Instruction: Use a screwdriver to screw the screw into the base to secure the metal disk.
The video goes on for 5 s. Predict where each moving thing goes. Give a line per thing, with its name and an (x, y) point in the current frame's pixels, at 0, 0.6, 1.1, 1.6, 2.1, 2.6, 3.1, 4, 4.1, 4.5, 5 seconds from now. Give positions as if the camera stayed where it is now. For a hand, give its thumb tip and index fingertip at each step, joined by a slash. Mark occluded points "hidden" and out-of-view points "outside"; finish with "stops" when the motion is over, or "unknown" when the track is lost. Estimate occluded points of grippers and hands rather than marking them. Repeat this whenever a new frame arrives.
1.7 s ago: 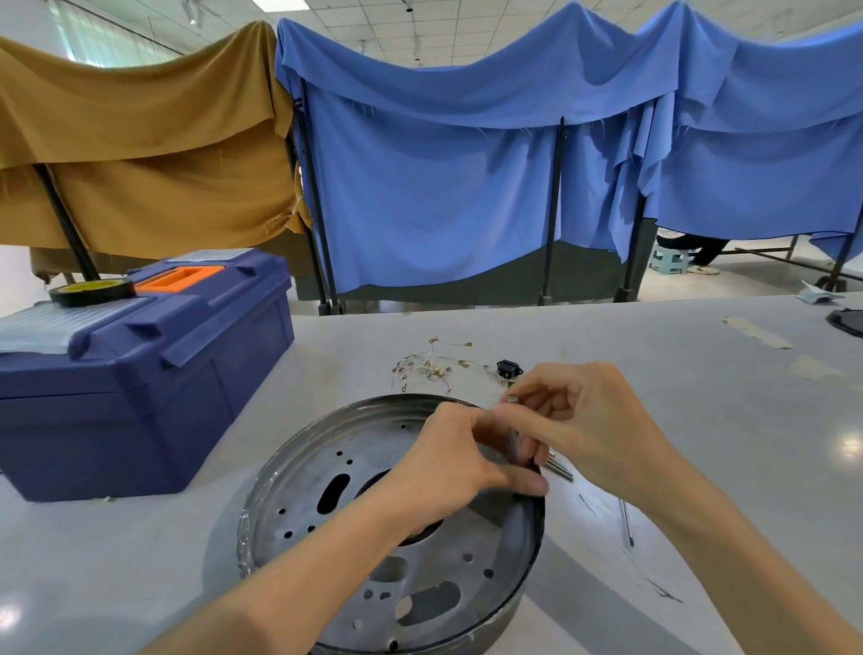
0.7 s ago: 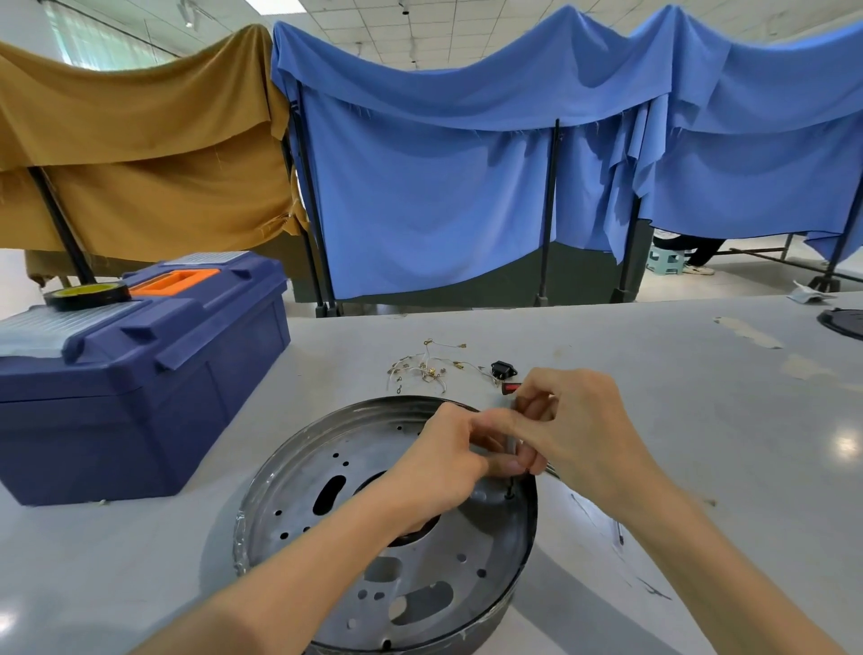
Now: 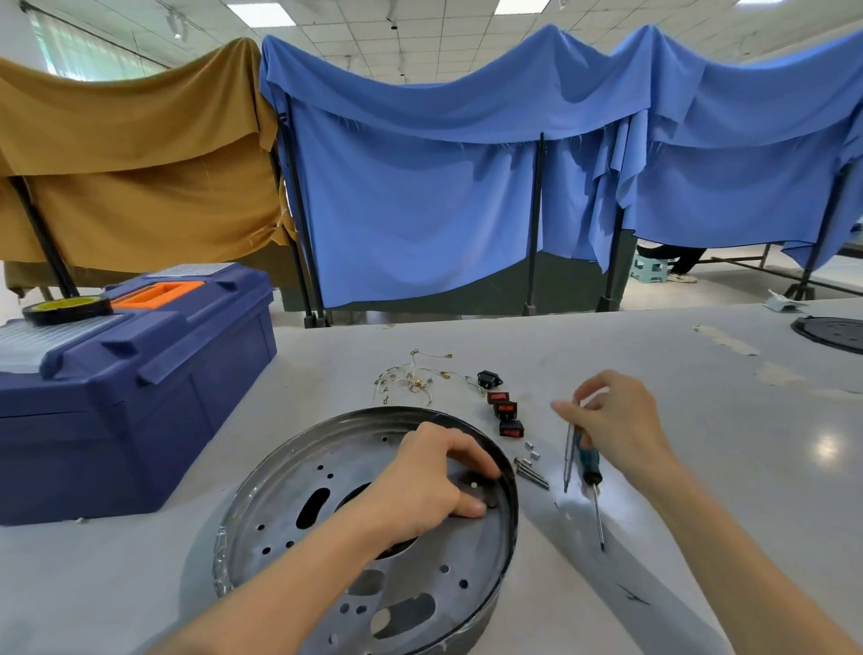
teal-handled screwdriver: (591, 473) (593, 480) (597, 413) (551, 420) (543, 422) (527, 404) (498, 415) (488, 409) (484, 406) (492, 409) (499, 412)
small silver screwdriver: (569, 454) (542, 474) stops
left hand: (481, 510)/(500, 476) (487, 509)/(501, 477) (502, 523)/(497, 486) (502, 519)/(497, 482) (501, 520)/(496, 481) (502, 520)/(497, 480) (502, 519)/(500, 476) (503, 412)/(516, 416) (494, 406)/(517, 418) (498, 421)/(524, 424) (500, 417)/(528, 423)
right hand: (551, 396)/(573, 398) (565, 414)/(589, 416) (582, 363)/(571, 373) (562, 335)/(574, 372) (549, 335)/(561, 376) (545, 310)/(511, 368) (501, 353)/(474, 346) (454, 328)/(448, 333) (463, 357)/(441, 323) (444, 359)/(494, 354) (444, 344)/(504, 365)

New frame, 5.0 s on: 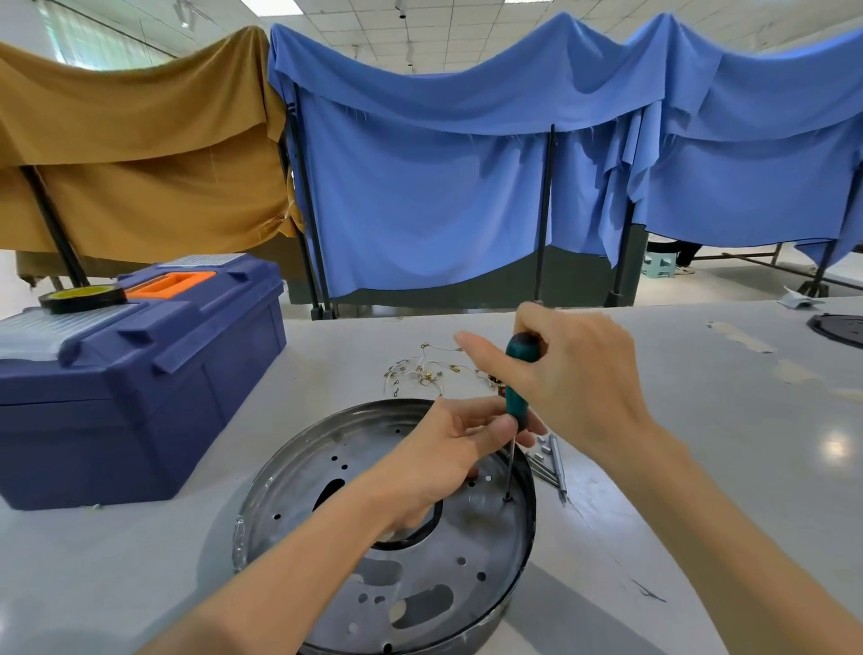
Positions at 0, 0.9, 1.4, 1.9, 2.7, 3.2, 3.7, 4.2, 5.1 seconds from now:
teal-handled screwdriver: (516, 405) (512, 404) (514, 406) (502, 403) (523, 407) (516, 407) (513, 404) (507, 421) (499, 397)
left hand: (515, 411)/(545, 418) (516, 404)/(541, 406) (511, 415)/(537, 418) (508, 408)/(536, 415) (525, 422)/(539, 417) (521, 415)/(541, 394) (515, 412)/(541, 409) (522, 421)/(537, 403) (506, 407)/(531, 419)
right hand: (462, 337)/(521, 358) (459, 336)/(505, 358) (460, 349)/(516, 358) (463, 354)/(477, 345) (472, 343)/(532, 364) (456, 340)/(505, 361) (464, 345)/(503, 363) (506, 277)/(488, 365) (470, 285)/(485, 348)

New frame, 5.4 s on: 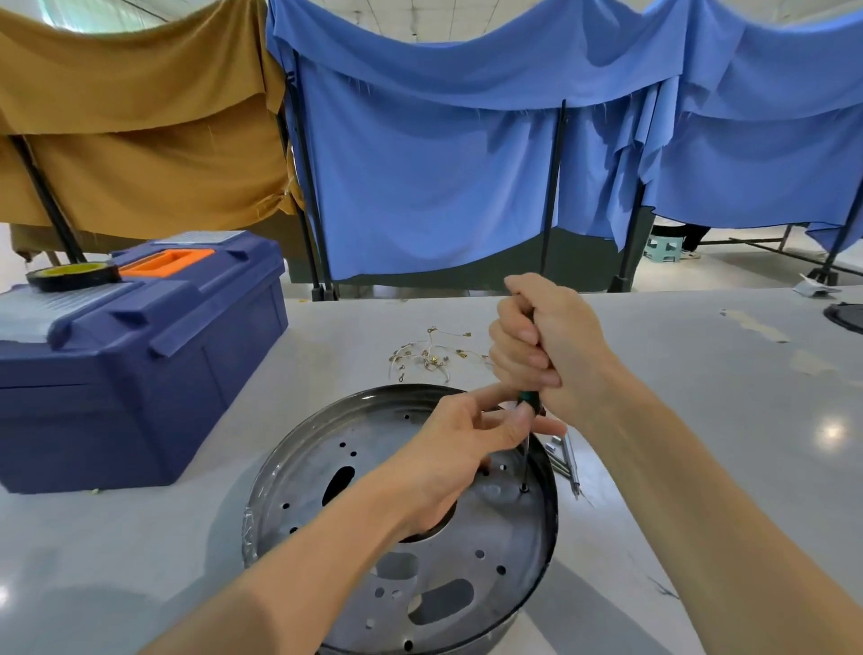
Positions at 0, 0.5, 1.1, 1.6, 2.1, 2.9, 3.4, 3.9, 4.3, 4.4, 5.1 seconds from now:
teal-handled screwdriver: (529, 400) (536, 401) (532, 390) (534, 395) (529, 451) (526, 390) (529, 446) (533, 435) (532, 403) (532, 403) (667, 416)
left hand: (537, 403)/(558, 391) (531, 401)/(559, 419) (525, 399)/(551, 415) (525, 404)/(557, 404) (534, 407)/(561, 405) (526, 403)/(551, 415) (533, 413)/(551, 407) (539, 405)/(558, 397) (531, 399)/(559, 422) (532, 401)/(555, 423) (591, 587)/(525, 517)
right hand: (501, 292)/(535, 340) (478, 280)/(530, 358) (477, 282)/(522, 352) (536, 280)/(512, 350) (561, 276)/(504, 346) (503, 284)/(500, 345) (543, 279)/(506, 348) (547, 281)/(529, 349) (494, 283)/(535, 348) (540, 276)/(523, 349) (714, 329)/(722, 348)

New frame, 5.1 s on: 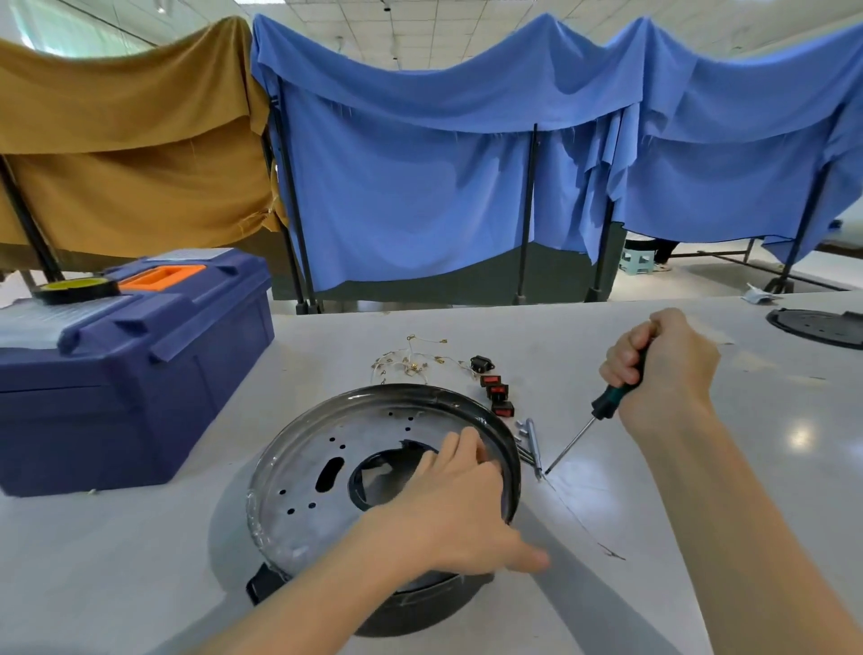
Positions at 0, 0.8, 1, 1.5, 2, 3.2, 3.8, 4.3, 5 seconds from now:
teal-handled screwdriver: (607, 402) (582, 505) (555, 514) (548, 513) (543, 512) (591, 493) (612, 482) (552, 357) (537, 382)
round black base with perforated metal disk: (384, 497) (375, 453) (373, 450) (380, 449) (380, 449) (383, 475) (390, 503) stops
left hand: (544, 550)/(491, 498) (477, 433)/(485, 434) (479, 427)/(483, 429) (486, 416)/(488, 415) (492, 469)/(476, 382) (492, 473)/(483, 432) (506, 503)/(494, 459) (510, 492)/(496, 460) (510, 490)/(495, 458)
right hand: (643, 328)/(646, 342) (503, 413)/(499, 455) (480, 419)/(485, 447) (489, 419)/(484, 430) (488, 421)/(494, 435) (493, 421)/(490, 447) (501, 436)/(513, 465) (571, 253)/(595, 292) (541, 289)/(556, 326)

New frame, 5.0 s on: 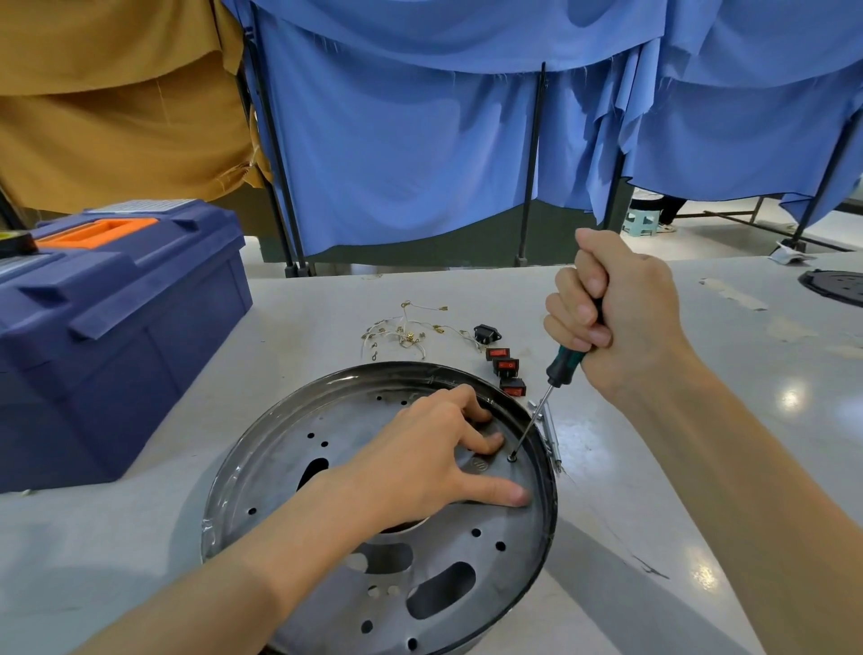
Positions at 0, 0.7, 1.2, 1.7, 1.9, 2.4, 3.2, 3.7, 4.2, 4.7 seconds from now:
teal-handled screwdriver: (565, 362) (534, 360) (517, 360) (512, 361) (506, 359) (526, 357) (541, 359) (547, 359) (553, 362) (512, 361)
left hand: (529, 494)/(507, 449) (530, 495)/(508, 448) (532, 494)/(507, 442) (533, 493)/(508, 442) (532, 491)/(507, 438) (535, 494)/(507, 440) (535, 491)/(509, 435) (538, 495)/(505, 418) (538, 497)/(508, 404) (564, 380)/(562, 379)
right hand: (573, 242)/(596, 289) (507, 292)/(502, 292) (485, 330)/(461, 245) (484, 335)/(461, 257) (456, 328)/(478, 301) (508, 298)/(487, 244) (515, 324)/(491, 288) (517, 314)/(508, 273) (508, 294)/(571, 315) (438, 289)/(538, 326)

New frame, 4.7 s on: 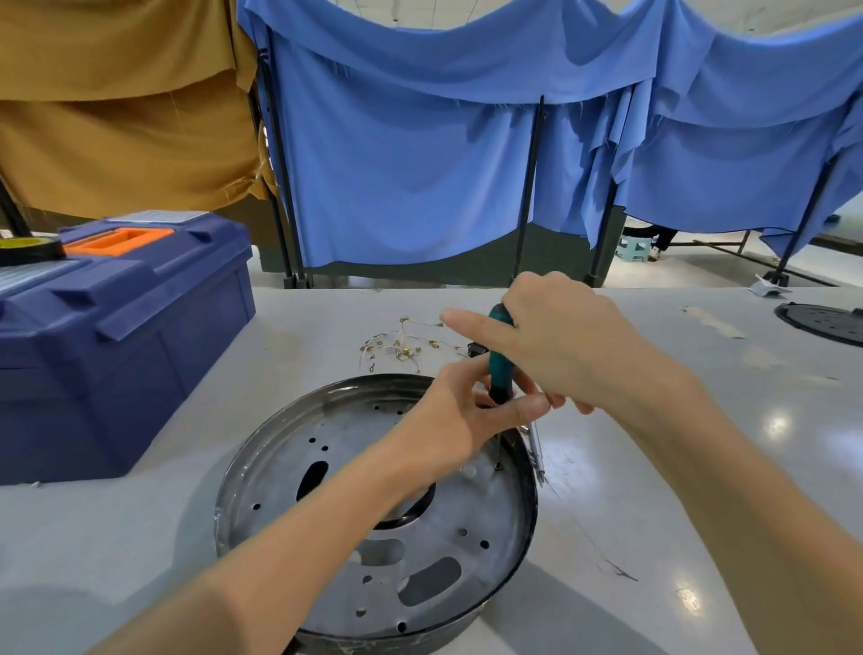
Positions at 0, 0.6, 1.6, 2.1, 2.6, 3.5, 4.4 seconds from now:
teal-handled screwdriver: (500, 375) (536, 381) (518, 364) (504, 417) (504, 389) (503, 392) (500, 371)
left hand: (546, 394)/(544, 393) (533, 375)/(547, 389) (515, 380)/(534, 392) (509, 392)/(519, 398) (497, 381)/(519, 378) (511, 397)/(523, 377) (497, 385)/(524, 396)
right hand: (437, 309)/(524, 345) (498, 332)/(501, 346) (498, 247)/(499, 327) (528, 268)/(488, 338) (486, 284)/(499, 331) (510, 275)/(497, 323) (457, 255)/(475, 328)

